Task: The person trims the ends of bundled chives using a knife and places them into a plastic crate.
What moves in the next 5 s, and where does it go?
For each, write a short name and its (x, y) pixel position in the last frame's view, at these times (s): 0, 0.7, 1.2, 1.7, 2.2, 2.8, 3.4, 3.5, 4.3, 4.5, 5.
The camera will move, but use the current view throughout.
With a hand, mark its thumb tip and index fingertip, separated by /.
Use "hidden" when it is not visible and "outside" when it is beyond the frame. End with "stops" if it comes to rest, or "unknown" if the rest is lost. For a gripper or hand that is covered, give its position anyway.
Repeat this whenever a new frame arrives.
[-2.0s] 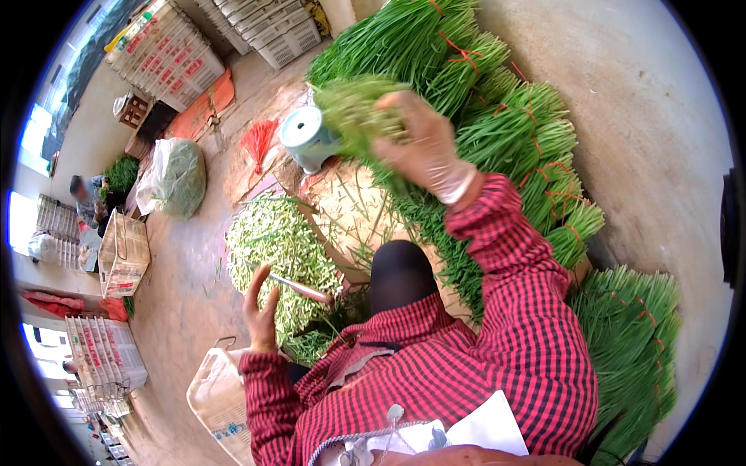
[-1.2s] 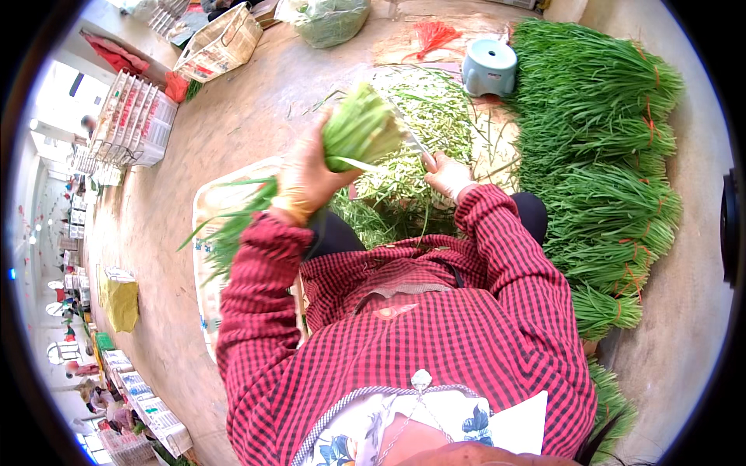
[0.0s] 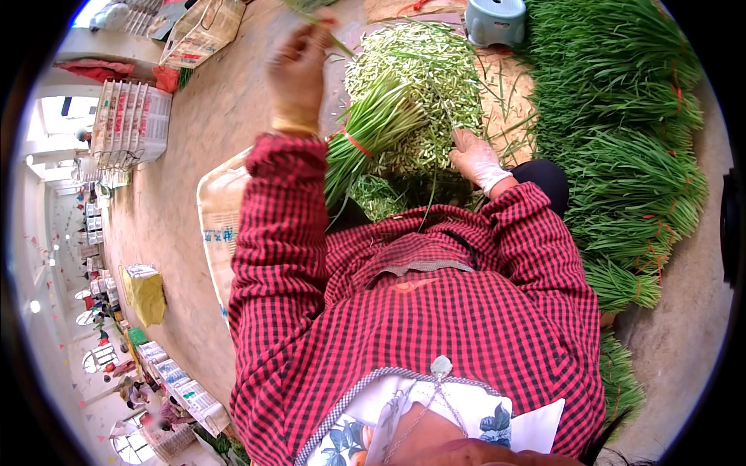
knife with wooden handle: (445, 111) (439, 100) (426, 111) (429, 121) (394, 104) (404, 110) (416, 118) stops
chive bundle with red tie: (361, 137) (349, 162) (330, 168) (330, 168) (344, 154) (411, 135) (334, 162) (318, 169) (296, 195) (304, 194) (309, 188)
left hand: (326, 28)/(330, 17) (414, 163)/(383, 103) (408, 146)/(387, 126) (410, 149)/(392, 128) (405, 146)/(386, 121) (389, 200)/(394, 152) (300, 149)/(324, 126) (283, 156)/(302, 132) (268, 168)/(281, 144) (277, 169)/(283, 150) (287, 167)/(299, 144)
right hand: (452, 151)/(457, 139) (447, 142)/(453, 139) (458, 156)/(468, 149) (459, 162)/(472, 157) (424, 142)/(432, 135) (428, 135)/(404, 141) (438, 193)/(426, 213) (447, 190)/(449, 201) (409, 217)/(404, 201) (413, 218)/(416, 210) (395, 206)/(400, 199)

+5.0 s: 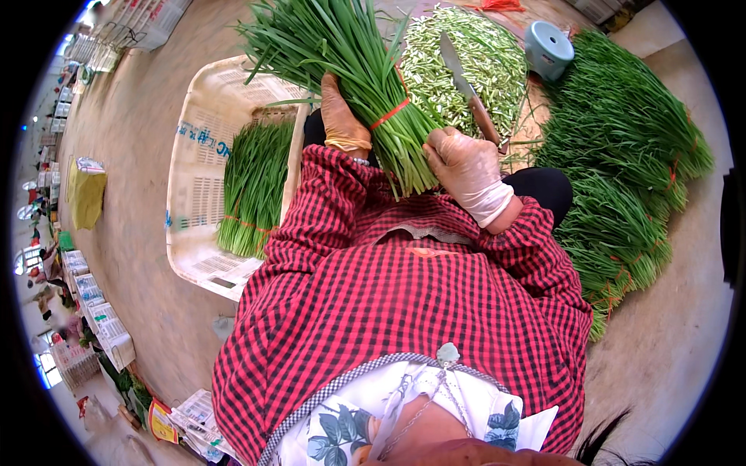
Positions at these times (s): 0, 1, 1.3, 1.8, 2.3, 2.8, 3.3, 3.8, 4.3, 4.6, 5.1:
chive bundle with red tie: (367, 87) (344, 94) (326, 91) (345, 83) (328, 95) (362, 80) (397, 98) (359, 92) (372, 76) (423, 74) (374, 89)
left hand: (327, 71)/(347, 56) (292, 75)/(309, 59) (279, 81)/(291, 67) (315, 70)/(330, 61) (283, 84)/(296, 70) (337, 72)/(356, 61) (356, 75)/(369, 67) (318, 71)/(336, 57) (355, 66)/(362, 61) (389, 66)/(397, 60) (329, 70)/(339, 64)
right hand: (426, 150)/(434, 145) (441, 167)/(449, 164) (552, 165)/(559, 159) (397, 141)/(405, 135) (548, 170)/(553, 168) (374, 124)/(379, 105) (495, 42)/(499, 44) (421, 169)/(429, 163) (420, 118)/(455, 67) (489, 34)/(498, 27) (455, 120)/(463, 98)

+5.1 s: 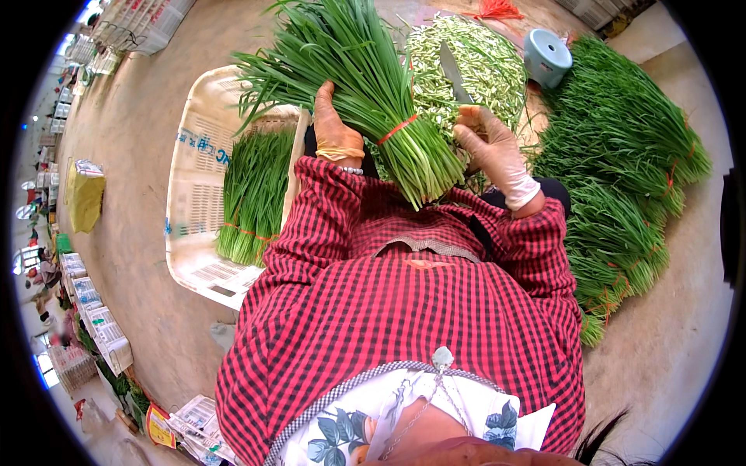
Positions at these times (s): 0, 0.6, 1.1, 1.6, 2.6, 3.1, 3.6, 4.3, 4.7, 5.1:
chive bundle with red tie: (373, 99) (448, 109) (419, 94) (421, 108) (408, 96) (398, 80) (418, 76) (405, 69) (412, 69) (424, 74)
left hand: (328, 80)/(339, 74) (390, 102)/(407, 124) (411, 70)/(419, 70) (381, 78)/(407, 75) (361, 78)/(385, 67) (361, 75)/(379, 66) (377, 77)/(394, 67) (378, 78)/(377, 63) (390, 83)/(393, 72) (410, 87)/(411, 80)
right hand: (453, 132)/(462, 109) (470, 137)/(457, 121) (441, 83)/(445, 64) (519, 93)/(515, 86) (469, 100)/(469, 91) (546, 88)/(548, 76) (489, 32)/(488, 37) (535, 30)/(540, 11) (493, 42)/(496, 44) outside

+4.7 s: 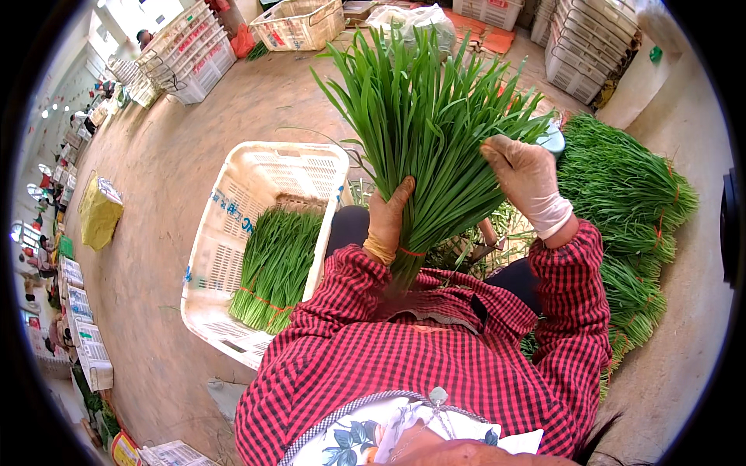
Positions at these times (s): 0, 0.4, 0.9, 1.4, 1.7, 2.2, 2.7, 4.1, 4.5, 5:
chive bundle with red tie: (425, 169) (435, 174) (423, 170) (456, 161) (490, 180) (408, 161) (300, 188) (255, 218) (248, 222) (189, 255)
left hand: (408, 180)/(410, 170) (424, 185)/(425, 179) (396, 168)/(412, 159) (430, 175)/(465, 177) (467, 176)/(463, 144) (406, 171)/(415, 153) (246, 201)/(262, 183) (222, 219)/(229, 203) (211, 219)/(220, 200) (203, 257)/(174, 245)
right hand: (489, 146)/(492, 147) (477, 90)/(492, 80) (568, 79)/(563, 69) (473, 185)/(464, 169) (502, 175)/(496, 161) (396, 198)/(429, 134) (480, 216)/(479, 203) (374, 211)/(377, 204) (338, 215)/(340, 213) (423, 203)/(421, 197)

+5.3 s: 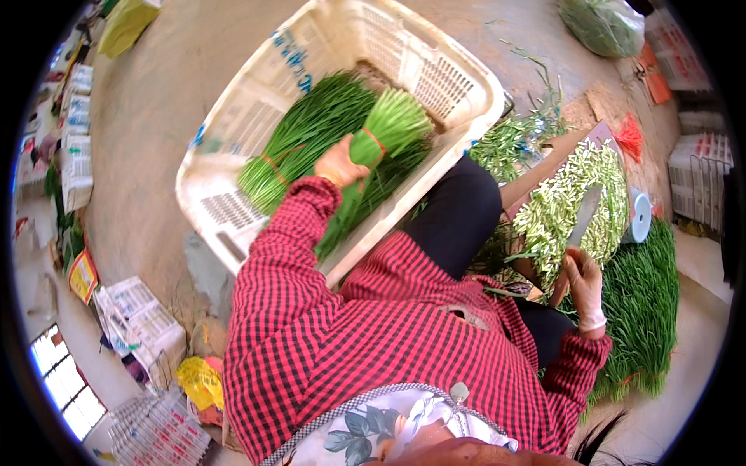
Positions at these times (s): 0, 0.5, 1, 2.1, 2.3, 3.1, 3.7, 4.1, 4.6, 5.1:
knife with wooden handle: (582, 227) (582, 227) (582, 227) (582, 227) (582, 227) (582, 227) (581, 236) (589, 262) (607, 268) (594, 267)
chive bundle with red tie: (367, 157) (403, 159) hidden hidden hidden hidden hidden hidden hidden hidden
chive bundle with red tie: hidden hidden (656, 343) (665, 332) (658, 349) (580, 301) (602, 222) (549, 210) (536, 192) (535, 192)
left hand: (366, 170)/(350, 134) (400, 174)/(394, 153) (376, 142)/(375, 126) (399, 98)/(395, 90) (436, 88)/(429, 73) (678, 229)/(671, 197) (605, 274)/(655, 242) (556, 262)/(606, 216) (560, 250)/(574, 214) (557, 252)/(575, 222)
right hand: (569, 259)/(569, 251) (587, 343)/(588, 339) (525, 383)/(522, 384) (658, 334)/(643, 365) (647, 360)/(643, 364) (574, 354)/(593, 313) (556, 270)/(559, 262) (557, 291)/(561, 282) (572, 306)/(577, 302) (564, 301)/(567, 300)

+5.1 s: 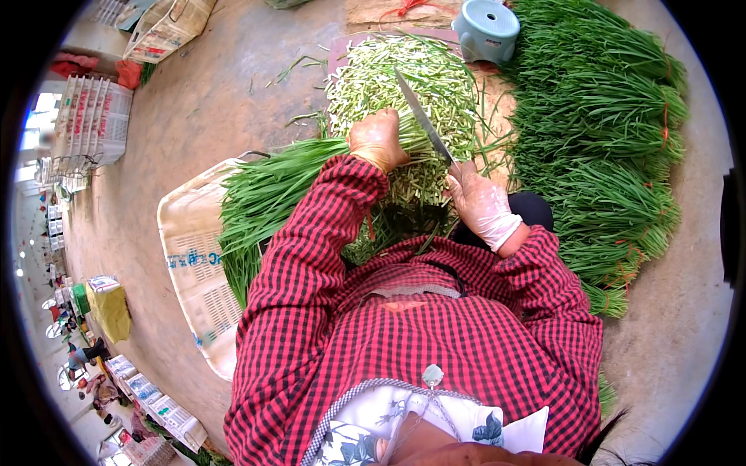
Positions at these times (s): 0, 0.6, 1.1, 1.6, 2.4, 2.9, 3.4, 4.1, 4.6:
knife with wooden handle: (428, 126) (417, 116) (405, 103) (421, 123) (428, 157) stops
chive bundle with red tie: (315, 163) (318, 165) (319, 163) (364, 155) (367, 190) (381, 164) (370, 172) (374, 181) (379, 169)
left hand: (404, 156)/(389, 121) (401, 152)/(388, 122) (402, 150)/(389, 119) (399, 185)/(420, 115) (332, 165)/(354, 147) (332, 152)/(357, 133) (324, 129)/(345, 113) (338, 143)/(369, 137) (333, 145)/(350, 131)
right hand: (448, 178)/(459, 170) (438, 152)/(441, 154) (417, 151)/(430, 149) (424, 144)/(439, 146) (412, 223)/(394, 206) (429, 98)/(438, 74) (454, 173)/(444, 144) (405, 229)/(389, 184) (477, 119)/(479, 111)

